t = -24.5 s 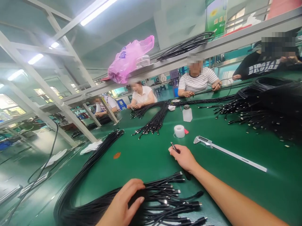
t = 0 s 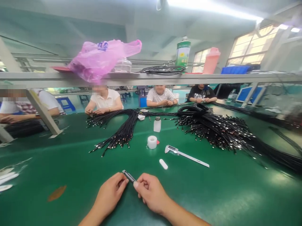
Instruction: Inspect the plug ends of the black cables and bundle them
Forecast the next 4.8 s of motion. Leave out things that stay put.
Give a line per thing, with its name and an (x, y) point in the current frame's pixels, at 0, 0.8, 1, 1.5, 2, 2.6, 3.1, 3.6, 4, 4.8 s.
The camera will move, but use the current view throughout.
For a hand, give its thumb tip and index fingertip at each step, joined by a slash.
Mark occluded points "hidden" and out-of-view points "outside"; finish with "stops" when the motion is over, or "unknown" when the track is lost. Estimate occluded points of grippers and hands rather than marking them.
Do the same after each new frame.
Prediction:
black utility knife: (133, 180) (133, 178) (133, 179) (133, 179) (133, 180) (136, 191) (137, 191) (135, 188) (133, 186) (132, 185)

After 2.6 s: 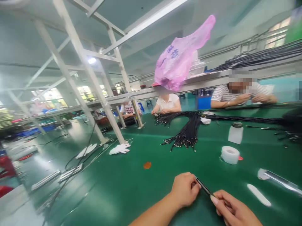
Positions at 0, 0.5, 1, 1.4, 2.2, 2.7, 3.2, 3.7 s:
black utility knife: (211, 195) (211, 196) (209, 192) (207, 188) (207, 187) (203, 183) stops
left hand: (198, 186)/(196, 189) (200, 190)/(196, 190) (200, 188)/(198, 188) (198, 184)/(197, 187) (198, 181)/(198, 186) stops

